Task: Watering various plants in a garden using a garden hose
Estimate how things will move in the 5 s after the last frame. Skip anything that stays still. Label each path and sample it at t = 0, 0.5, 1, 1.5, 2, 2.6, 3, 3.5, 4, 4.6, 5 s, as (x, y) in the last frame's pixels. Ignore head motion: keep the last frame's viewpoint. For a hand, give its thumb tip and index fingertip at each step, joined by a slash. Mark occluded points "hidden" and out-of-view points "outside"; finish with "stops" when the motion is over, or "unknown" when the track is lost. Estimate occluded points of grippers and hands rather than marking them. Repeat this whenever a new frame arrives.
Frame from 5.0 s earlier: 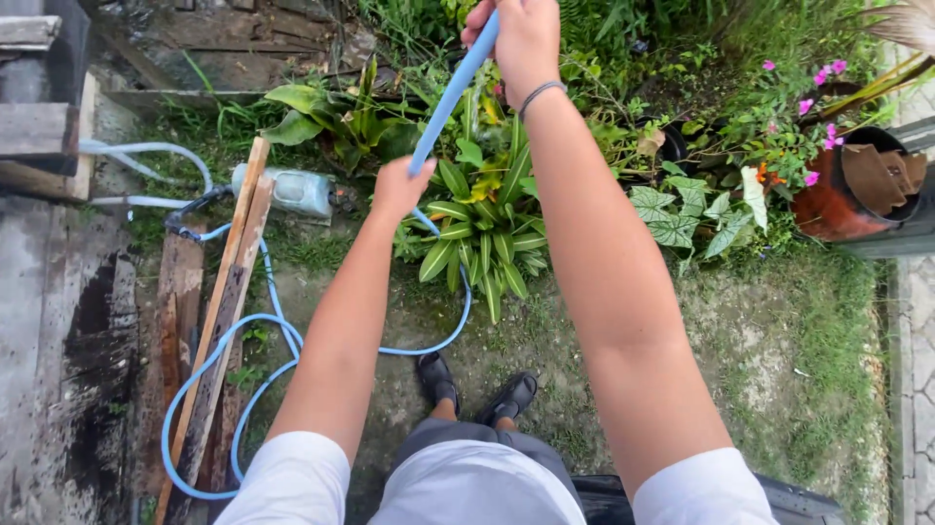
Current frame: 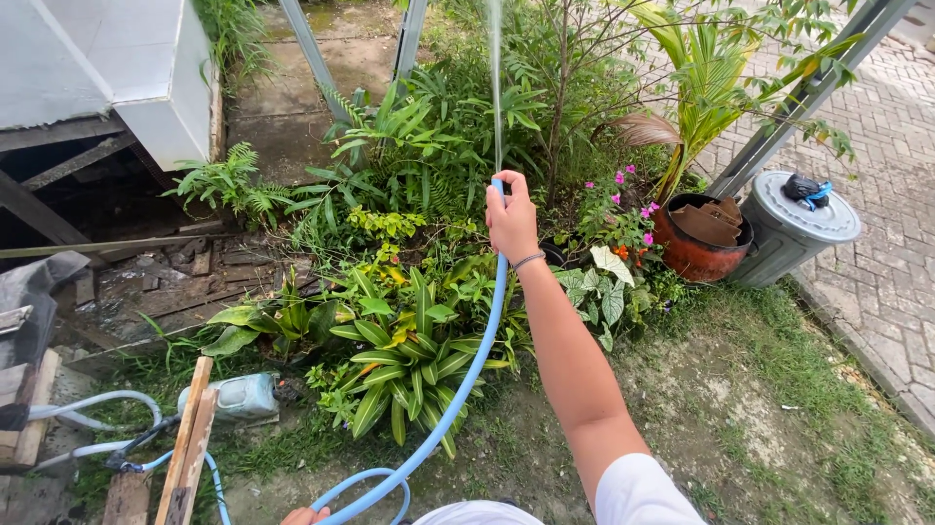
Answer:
light blue garden hose: (465, 391) (478, 427) (476, 406) (476, 402) (481, 399) (497, 404) (511, 403) (513, 405) (519, 414) (536, 430) (527, 420)
right hand: (492, 190)/(492, 182) (501, 260)/(503, 256) (510, 210)/(507, 204) (524, 215)/(522, 211) (543, 212)/(542, 206) (583, 221)/(583, 218) (610, 226)/(609, 222) (618, 233)/(617, 229) (644, 251)/(643, 247) (661, 287)/(661, 285) (635, 239)/(632, 233)

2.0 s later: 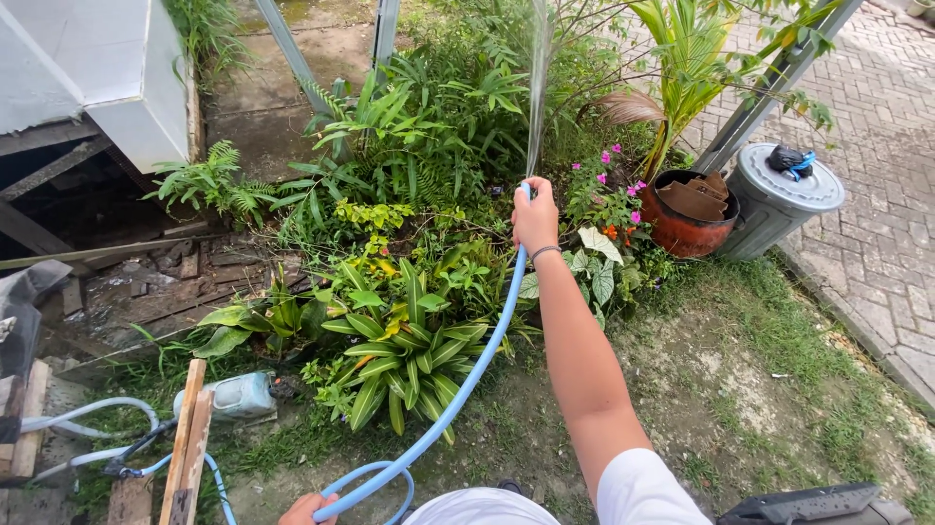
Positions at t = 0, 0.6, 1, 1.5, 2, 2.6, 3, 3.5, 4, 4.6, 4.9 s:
light blue garden hose: (470, 382) (487, 386) (500, 385) (503, 387) (508, 395) (527, 410) (516, 401) (495, 397) (485, 426) (479, 397) (475, 394)
left hand: (335, 493)/(323, 519) (347, 482)/(331, 506) (355, 474)/(339, 495) (357, 469)/(342, 490) (364, 465)/(349, 487) (369, 465)/(353, 484) (355, 471)/(342, 493) (349, 481)/(336, 504) (338, 494)/(327, 517) stops
right hand: (521, 192)/(520, 187) (563, 200)/(562, 197) (589, 203)/(589, 200) (598, 210)/(597, 206) (624, 228)/(624, 223) (643, 262)/(643, 260) (613, 215)/(611, 210) (562, 215)/(560, 210) (542, 266)/(541, 266) (517, 191)/(513, 185) (507, 181)/(504, 175)

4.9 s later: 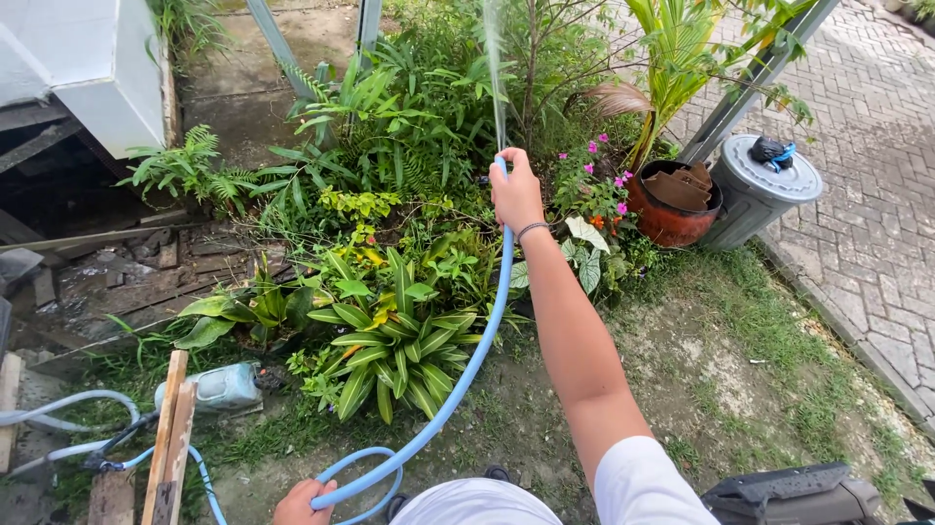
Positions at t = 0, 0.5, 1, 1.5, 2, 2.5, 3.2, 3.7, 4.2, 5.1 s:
light blue garden hose: (465, 381) (458, 383) (445, 389) (456, 399) (470, 400) (478, 403) (481, 377) (479, 396) (488, 437) (493, 434)
right hand: (497, 167)/(494, 161) (471, 168)/(469, 164) (434, 184)/(432, 182) (495, 219)/(493, 217) (524, 223)/(524, 219) (528, 231)/(529, 227) (517, 178)/(515, 172) (528, 215)/(529, 209) (536, 271)/(536, 267) (538, 261)/(539, 258)

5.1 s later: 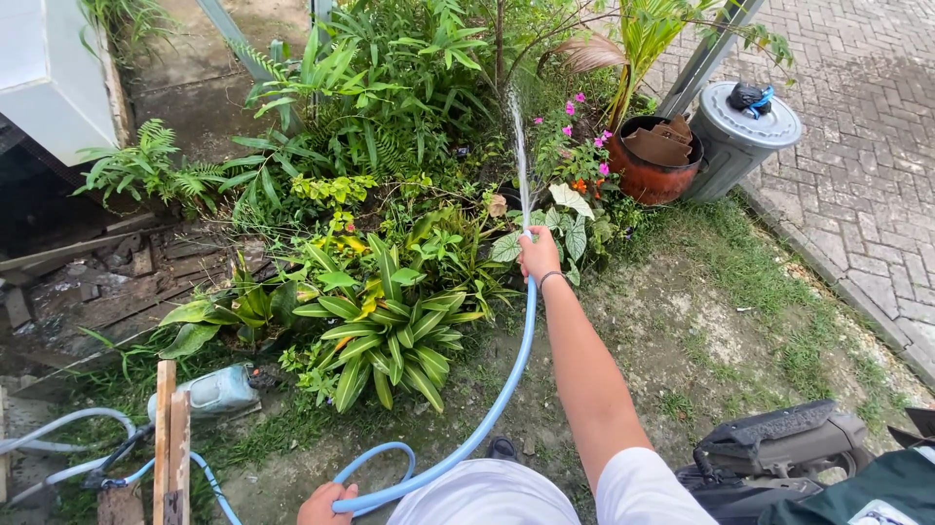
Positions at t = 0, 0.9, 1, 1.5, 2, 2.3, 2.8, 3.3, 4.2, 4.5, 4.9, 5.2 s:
light blue garden hose: (492, 414) (495, 420) (496, 420) (496, 422) (474, 447) (432, 470) (415, 502) (410, 474) (413, 474) (381, 481) (371, 469) (432, 412)
left hand: (355, 485)/(337, 510) (354, 487)/(337, 510) (355, 488)/(337, 510) (352, 489)/(334, 514) (324, 492)/(315, 522) (280, 504)/outside outside outside (375, 517)/outside outside outside (385, 468)/(362, 481)
right hand: (523, 236)/(523, 233) (538, 238)/(537, 234) (539, 237)/(538, 234) (538, 242)/(537, 237) (513, 272)/(511, 270) (489, 314)/(486, 321) (449, 349)/(446, 352) (435, 332)/(432, 336) (390, 365)/(393, 365) (325, 383)/(330, 383) (349, 362)/(352, 362) (452, 313)/(453, 313)

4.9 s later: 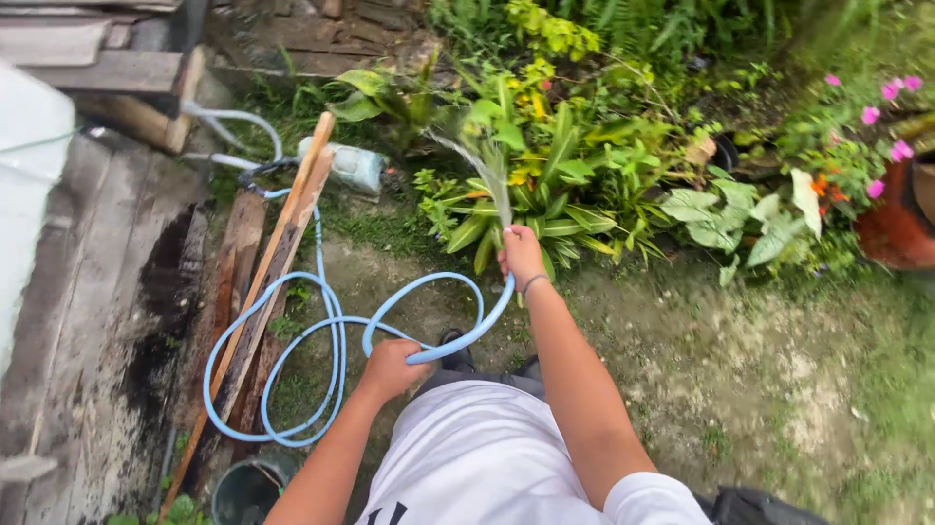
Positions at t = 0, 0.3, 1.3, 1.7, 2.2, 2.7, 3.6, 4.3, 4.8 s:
light blue garden hose: (476, 332) (555, 324) (711, 379) (652, 369) (548, 349) (600, 354) (673, 361) (494, 328) (514, 325)
left hand: (431, 366)/(415, 364) (497, 345)/(473, 342) (686, 387)/(657, 377) (648, 389)/(619, 379) (532, 379)/(503, 385) (580, 379)/(552, 371) (643, 376)/(613, 365) (456, 371)/(436, 385) (474, 359)/(457, 368)
right hand: (507, 230)/(505, 230) (625, 247)/(622, 245) (794, 328)/(784, 326) (681, 304)/(670, 300) (548, 270)/(550, 289) (642, 288)/(637, 286) (729, 274)/(725, 271) (502, 208)/(497, 205) (520, 192)/(514, 195)

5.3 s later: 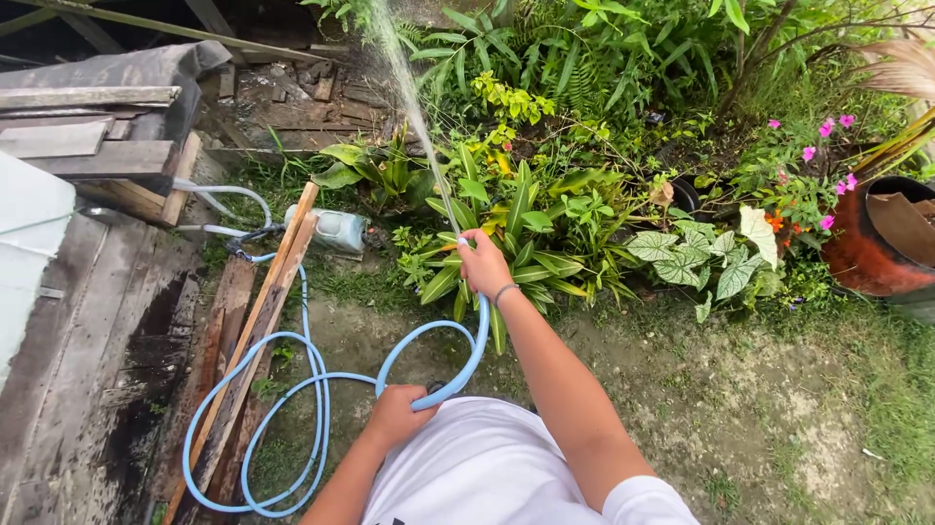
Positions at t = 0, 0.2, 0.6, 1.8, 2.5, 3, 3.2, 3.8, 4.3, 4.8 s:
light blue garden hose: (470, 366) (476, 369) (500, 370) (665, 425) (498, 437) (624, 465) (702, 476) (845, 520) outside outside
left hand: (436, 405)/(417, 416) (440, 407)/(421, 417) (456, 403)/(437, 412) (535, 413)/(519, 411) (446, 401)/(421, 405) (558, 417)/(532, 410) (627, 423)/(605, 412) (763, 423)/(755, 416) (835, 459)/(829, 444) (913, 412)/(909, 403)
right hand: (461, 243)/(457, 245) (473, 247)/(470, 249) (526, 258)/(523, 257) (823, 335)/(811, 327) (570, 373)/(565, 379) (741, 432)/(729, 427) (840, 458)/(830, 454) outside outside outside

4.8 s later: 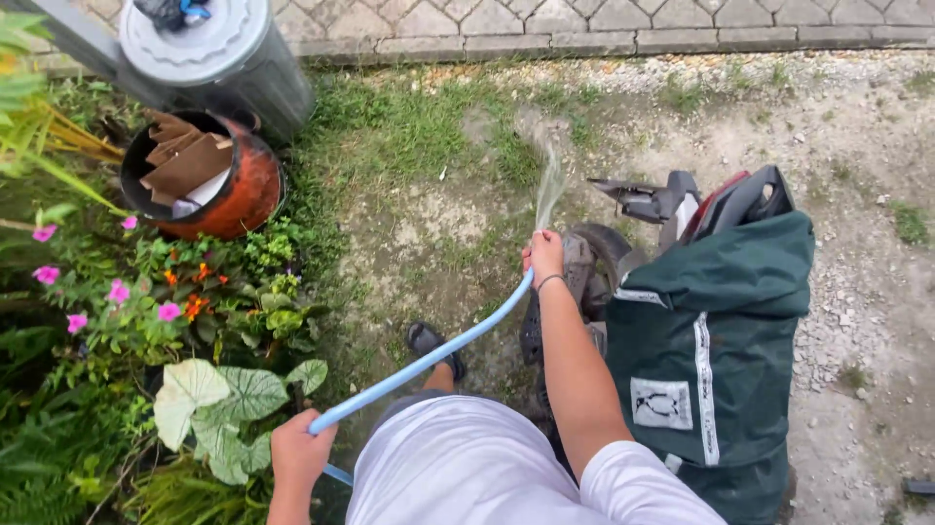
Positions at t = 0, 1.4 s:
light blue garden hose: (444, 350) (455, 179)
left hand: (332, 424)/(319, 442) (409, 290)/(406, 316)
right hand: (537, 233)/(536, 231) (403, 9)/(405, 11)

